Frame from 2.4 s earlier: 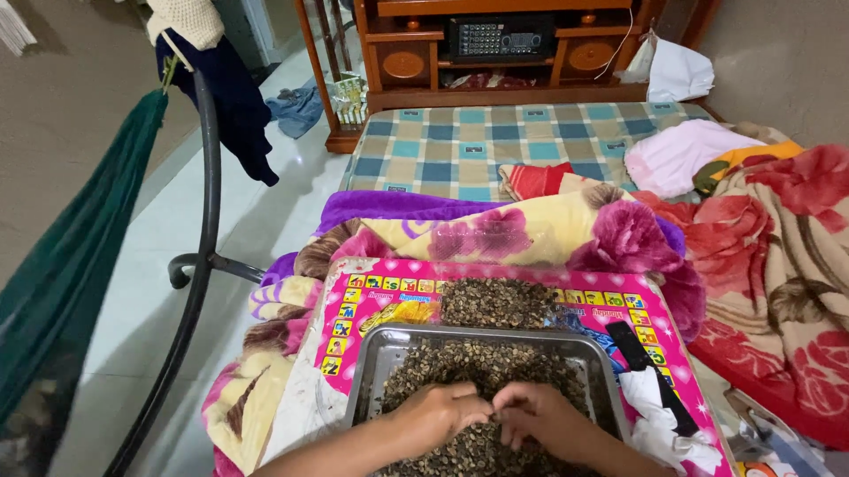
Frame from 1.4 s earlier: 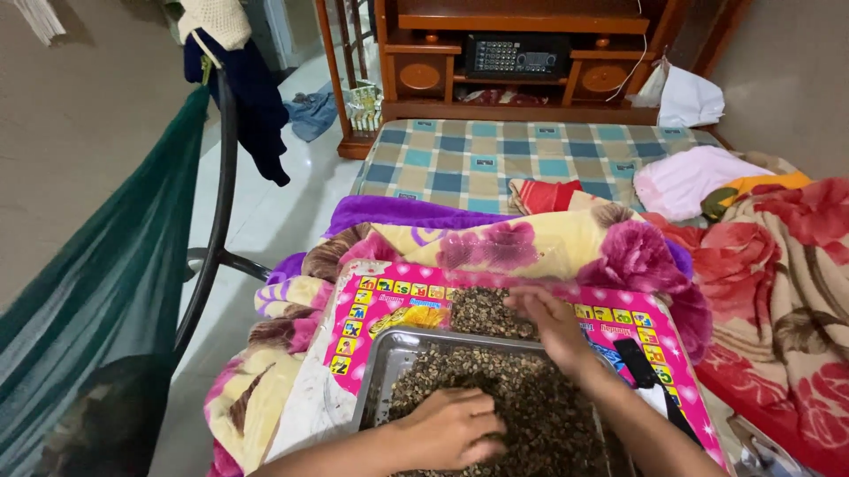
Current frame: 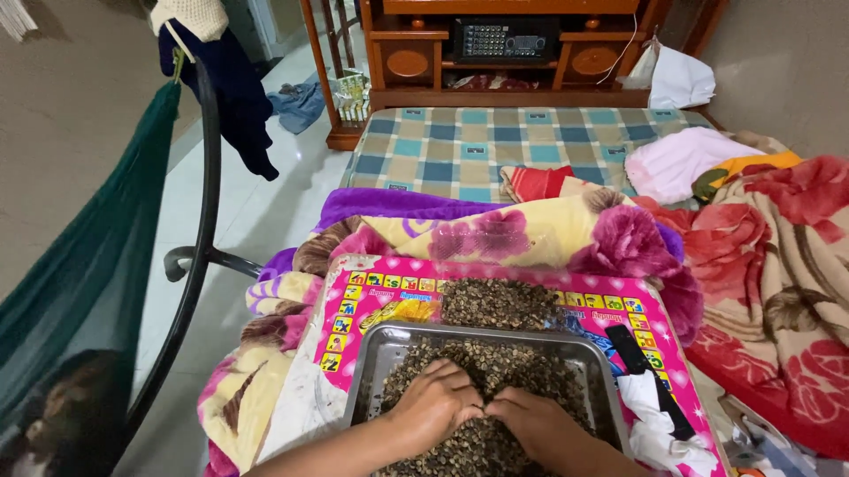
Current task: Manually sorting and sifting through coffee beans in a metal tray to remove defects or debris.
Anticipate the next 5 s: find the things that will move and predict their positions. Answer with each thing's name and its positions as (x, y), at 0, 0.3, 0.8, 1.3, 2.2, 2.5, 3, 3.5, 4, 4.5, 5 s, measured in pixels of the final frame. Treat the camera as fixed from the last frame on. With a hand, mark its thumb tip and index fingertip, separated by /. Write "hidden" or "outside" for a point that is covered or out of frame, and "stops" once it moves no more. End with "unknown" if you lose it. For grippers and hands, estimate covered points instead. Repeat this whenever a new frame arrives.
left hand: (487, 419)/(476, 410) (478, 410)/(480, 404) (484, 407)/(480, 397) (483, 314)/(481, 303) (447, 428)/(465, 426) (438, 410)/(467, 415) (461, 411)/(461, 422) (463, 343)/(469, 329) (454, 434)/(462, 411) (416, 405)/(449, 418) (452, 399)/(467, 392)
right hand: (506, 427)/(489, 416) (503, 422)/(490, 411) (500, 417)/(491, 407) (513, 321)/(504, 298) (504, 431)/(491, 423) (507, 424)/(489, 414) (507, 415)/(490, 407) (517, 338)/(507, 319) (503, 429)/(493, 398) (504, 413)/(495, 404) (500, 415)/(498, 408)

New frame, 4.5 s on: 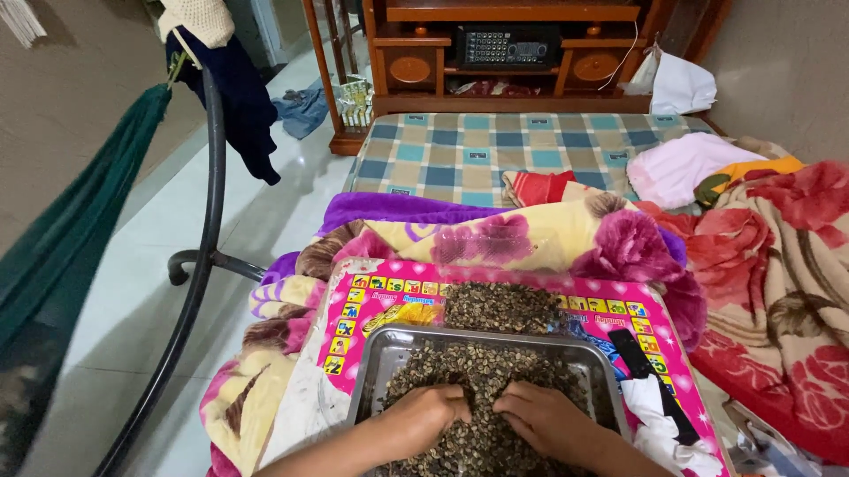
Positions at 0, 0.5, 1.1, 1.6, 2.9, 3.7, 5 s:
left hand: (420, 411)/(452, 425) (456, 405)/(471, 399) (462, 404)/(473, 389) (482, 313)/(482, 322) (434, 395)/(456, 408) (473, 309)/(475, 308) (478, 399)/(474, 394)
right hand: (508, 420)/(499, 411) (504, 422)/(502, 415) (503, 421)/(500, 415) (520, 326)/(505, 315) (517, 387)/(509, 380) (519, 315)/(507, 306) (523, 393)/(505, 386)

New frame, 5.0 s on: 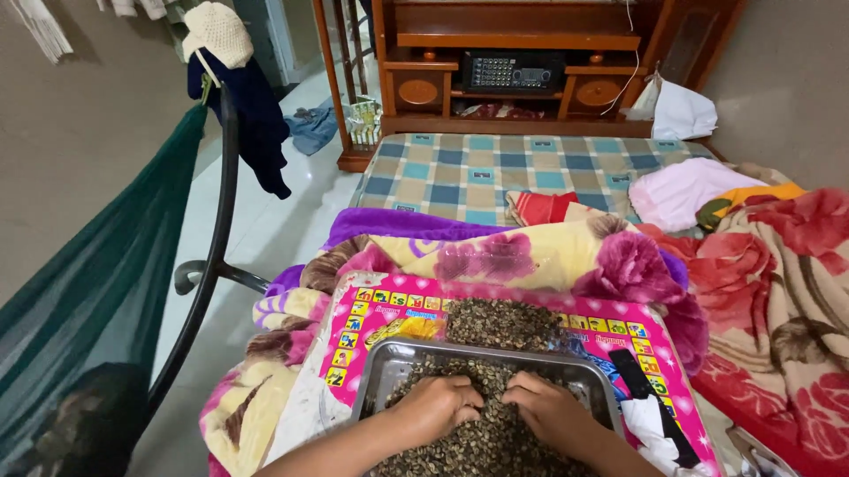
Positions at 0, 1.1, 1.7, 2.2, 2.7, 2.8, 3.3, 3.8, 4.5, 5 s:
large heap of coffee beans: (488, 421) (489, 414) (489, 425) (484, 427) (489, 430) (487, 431) (488, 433) (486, 437) (484, 437) (492, 442)
left hand: (479, 416)/(476, 410) (465, 403)/(480, 400) (468, 408)/(483, 405) (479, 318)/(496, 320) (478, 436)/(482, 404) (474, 455)/(483, 411) (455, 438)/(474, 438) (452, 427)/(465, 436) (465, 385)/(461, 396) (487, 405)/(477, 403)
right hand: (525, 411)/(507, 403) (514, 417)/(511, 404) (519, 402)/(511, 398) (518, 336)/(503, 336) (514, 422)/(510, 391) (513, 442)/(509, 403) (515, 430)/(508, 423) (522, 434)/(505, 424) (509, 341)/(503, 313) (518, 436)/(509, 411)

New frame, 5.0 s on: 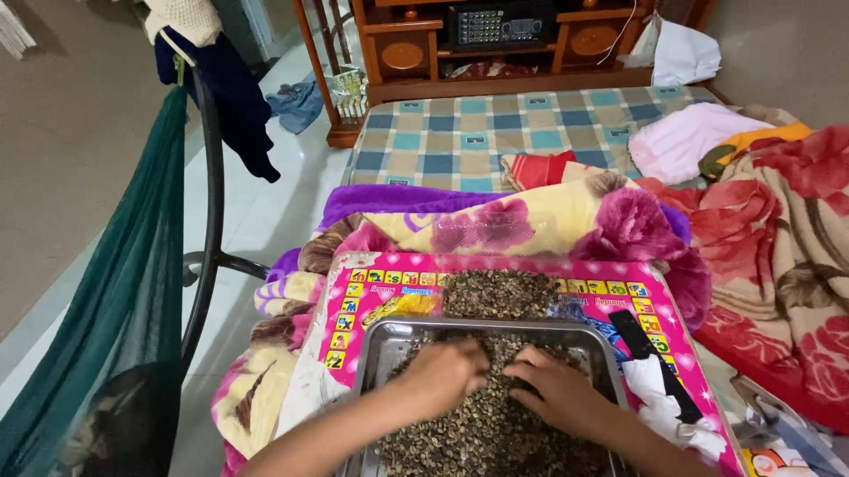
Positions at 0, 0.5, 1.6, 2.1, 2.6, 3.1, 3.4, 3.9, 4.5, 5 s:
left hand: (484, 370)/(474, 370) (443, 403)/(469, 407) (488, 344)/(487, 342) (480, 395)/(473, 371) (452, 405)/(457, 405) (443, 395)/(468, 397) (467, 396)/(468, 396) (476, 408)/(460, 405) (470, 368)/(466, 380) (480, 352)/(480, 341)
right hand: (517, 397)/(508, 375) (514, 406)/(507, 396) (522, 335)/(515, 326) (508, 385)/(502, 353) (502, 402)/(503, 393) (501, 416)/(498, 400) (500, 414)/(496, 398) (500, 416)/(497, 401) (510, 325)/(514, 323) (517, 335)/(507, 310)

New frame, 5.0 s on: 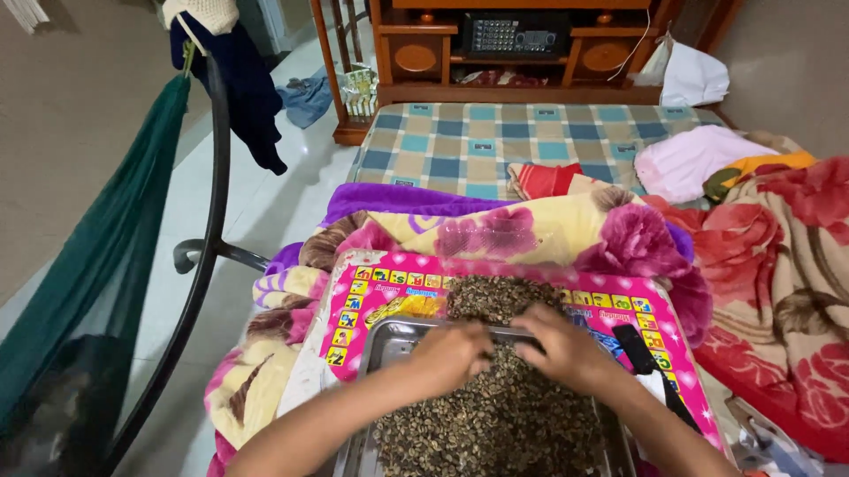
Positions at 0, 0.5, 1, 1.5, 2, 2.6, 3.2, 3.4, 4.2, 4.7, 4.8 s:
left hand: (484, 361)/(484, 350) (460, 417)/(477, 424) (489, 424)/(475, 417) (493, 416)/(480, 412) (489, 394)/(489, 394) (479, 420)/(478, 397) (448, 418)/(462, 420) (445, 403)/(477, 393) (448, 402)/(472, 385) (482, 304)/(483, 301) (484, 307)/(484, 303)
right hand: (521, 346)/(512, 320) (511, 423)/(504, 413) (509, 412)/(501, 400) (504, 424)/(497, 401) (509, 420)/(501, 409) (514, 401)/(504, 393) (504, 388)/(492, 359) (501, 439)/(492, 403) (511, 422)/(494, 413) (526, 314)/(515, 300) (524, 318)/(516, 299)

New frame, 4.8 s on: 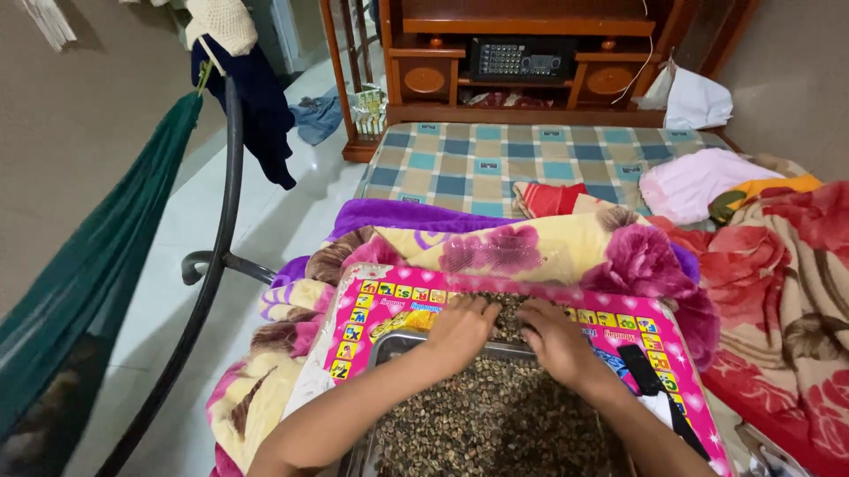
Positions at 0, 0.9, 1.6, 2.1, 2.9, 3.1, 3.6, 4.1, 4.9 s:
large heap of coffee beans: (490, 420) (489, 424) (490, 425) (489, 427) (491, 430) (491, 434) (494, 443) (495, 451) (554, 476)
left hand: (487, 319)/(487, 315) (457, 424)/(468, 433) (456, 423)/(465, 433) (461, 416)/(478, 426) (460, 416)/(482, 421) (457, 404)/(472, 416) (479, 320)/(483, 323) (423, 444)/(430, 364) outside/(504, 436)
right hand: (527, 331)/(519, 312) (515, 414)/(506, 388) (535, 398)/(507, 375) (532, 405)/(505, 389) (529, 399)/(508, 387) (530, 383)/(514, 374) (531, 325)/(524, 303) (588, 425)/(569, 378) unknown

